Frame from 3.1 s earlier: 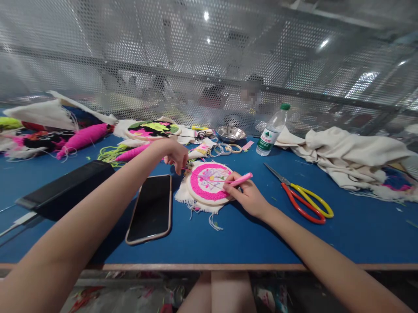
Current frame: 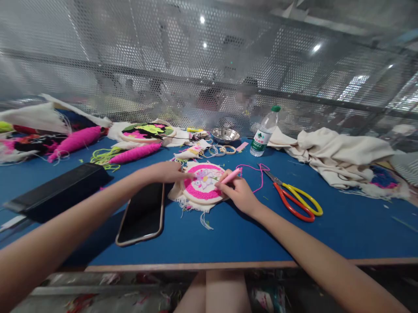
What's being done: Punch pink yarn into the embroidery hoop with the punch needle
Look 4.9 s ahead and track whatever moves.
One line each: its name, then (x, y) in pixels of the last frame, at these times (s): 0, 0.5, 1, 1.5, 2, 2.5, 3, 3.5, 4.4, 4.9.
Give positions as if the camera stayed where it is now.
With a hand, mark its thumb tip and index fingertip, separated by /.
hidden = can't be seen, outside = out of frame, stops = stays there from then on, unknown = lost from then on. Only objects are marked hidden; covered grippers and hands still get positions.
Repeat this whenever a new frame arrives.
pink punch needle: (230, 177) (225, 186) (223, 194) (225, 178) (235, 183) (239, 180) (234, 189) (231, 181) (235, 190) (235, 184)
left hand: (195, 178)/(179, 177) (188, 165)/(186, 158) (189, 163)/(188, 152) (200, 177)/(195, 159) (200, 179)/(197, 159) stops
right hand: (215, 184)/(221, 189) (210, 192)/(212, 197) (209, 197)/(213, 199) (210, 185)/(213, 190) (218, 189)/(218, 191) (223, 184)/(224, 189) (216, 188)/(221, 196) (214, 188)/(217, 193) (216, 194)/(223, 197) (214, 191)/(219, 195)

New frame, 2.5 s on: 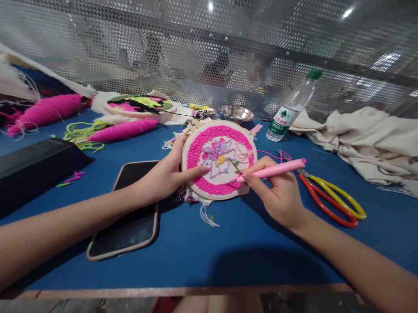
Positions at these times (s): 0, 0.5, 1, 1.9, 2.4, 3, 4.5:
pink punch needle: (272, 170) (263, 184) (258, 172) (262, 185) (261, 176) (260, 174) (273, 177)
right hand: (245, 176)/(246, 183) (234, 181)/(241, 191) (231, 180)/(234, 187) (234, 188)/(243, 193) (230, 184)/(237, 189) (241, 175)/(242, 188) (249, 175)/(253, 184)

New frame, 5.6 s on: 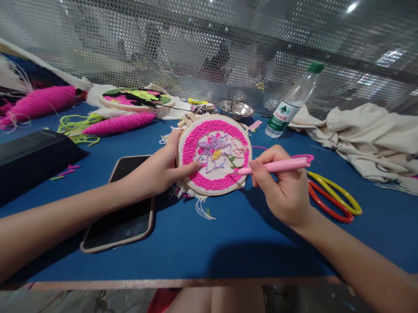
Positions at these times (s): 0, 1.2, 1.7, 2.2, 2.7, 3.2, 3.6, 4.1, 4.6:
pink punch needle: (274, 166) (276, 165) (272, 160) (268, 168) (277, 165) (265, 169) (280, 166) (266, 165) (261, 160)
pink yarn strand: (263, 148) (263, 148) (272, 151) (281, 155) (297, 151) (278, 154) (301, 155) (275, 152) (282, 155)
left hand: (202, 162)/(197, 133) (203, 162)/(196, 134) (205, 163)/(199, 132) (203, 163)/(199, 133) (203, 160)/(197, 132) (203, 162)/(198, 134) (203, 164)/(199, 133) (205, 166)/(203, 127) (204, 163)/(201, 132)
right hand: (252, 163)/(255, 175) (249, 164)/(256, 179) (248, 156)/(256, 173) (242, 165)/(250, 180) (250, 163)/(258, 177) (240, 169)/(247, 179) (253, 160)/(261, 176) (241, 167)/(252, 177) (234, 166)/(240, 168)

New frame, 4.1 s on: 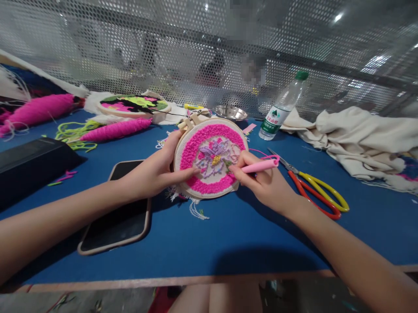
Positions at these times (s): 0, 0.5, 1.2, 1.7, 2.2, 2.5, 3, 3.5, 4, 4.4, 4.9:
pink punch needle: (255, 167) (252, 162) (263, 156) (244, 174) (243, 178) (242, 177) (253, 166) (258, 163) (260, 163) (242, 205) (255, 165)
pink yarn strand: (263, 154) (270, 157) (280, 141) (260, 152) (262, 151) (262, 151) (259, 155) (262, 153) (269, 152) (273, 197) (279, 168)
right hand: (233, 169)/(243, 178) (227, 168)/(233, 170) (242, 163)/(242, 166) (225, 180)/(225, 180) (223, 183)/(222, 182) (222, 182)/(222, 183) (230, 175)/(229, 181) (236, 172)/(233, 175) (237, 172)/(233, 175) (217, 197)/(219, 192) (229, 175)/(229, 178)

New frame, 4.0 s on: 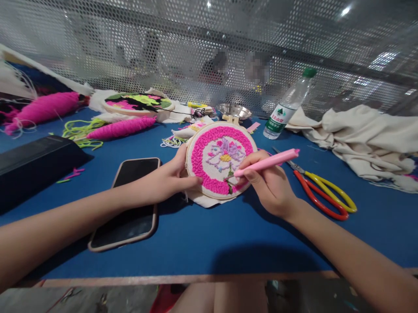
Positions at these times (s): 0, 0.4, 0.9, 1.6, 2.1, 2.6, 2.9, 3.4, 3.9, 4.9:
pink punch needle: (268, 162) (248, 204) (262, 164) (265, 166) (254, 159) (268, 159) (268, 162) (267, 162) (253, 159) (264, 164)
pink yarn strand: (278, 151) (281, 196) (288, 167) (293, 168) (276, 158) (294, 155) (298, 155) (296, 153) (276, 151) (290, 156)
right hand: (244, 171)/(240, 174) (223, 196)/(224, 191) (235, 174)/(235, 177) (236, 175)/(235, 178) (228, 172)/(229, 174) (236, 170)/(241, 174) (234, 171)/(241, 177) (232, 172)/(239, 178) (224, 171)/(232, 179) (239, 170)/(242, 177)

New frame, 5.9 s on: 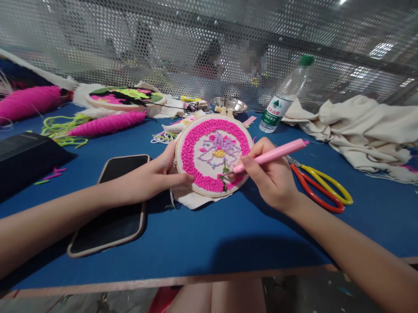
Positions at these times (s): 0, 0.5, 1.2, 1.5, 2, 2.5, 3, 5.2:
embroidery hoop with pink-bordered flower design: (215, 156) (214, 155) (217, 154) (213, 155) (214, 154) (214, 155) (214, 155) (214, 188)
pink punch needle: (270, 156) (268, 157) (232, 185) (245, 150) (265, 147) (263, 152) (266, 156) (233, 171)
pink yarn strand: (307, 143) (303, 144) (253, 170) (260, 142) (297, 130) (295, 137) (298, 143) (254, 140)
left hand: (196, 175)/(197, 135) (197, 172)/(196, 132) (201, 175)/(197, 134) (199, 171)/(194, 130) (196, 174)/(195, 131) (196, 175)/(197, 134) (197, 175)/(198, 135) (269, 125)/(235, 140)
right hand: (242, 158)/(243, 169) (239, 162)/(239, 169) (214, 180)/(227, 184) (223, 169)/(225, 169) (235, 163)/(235, 161) (234, 168)/(234, 166) (234, 170)/(233, 170) (224, 180)/(227, 185)

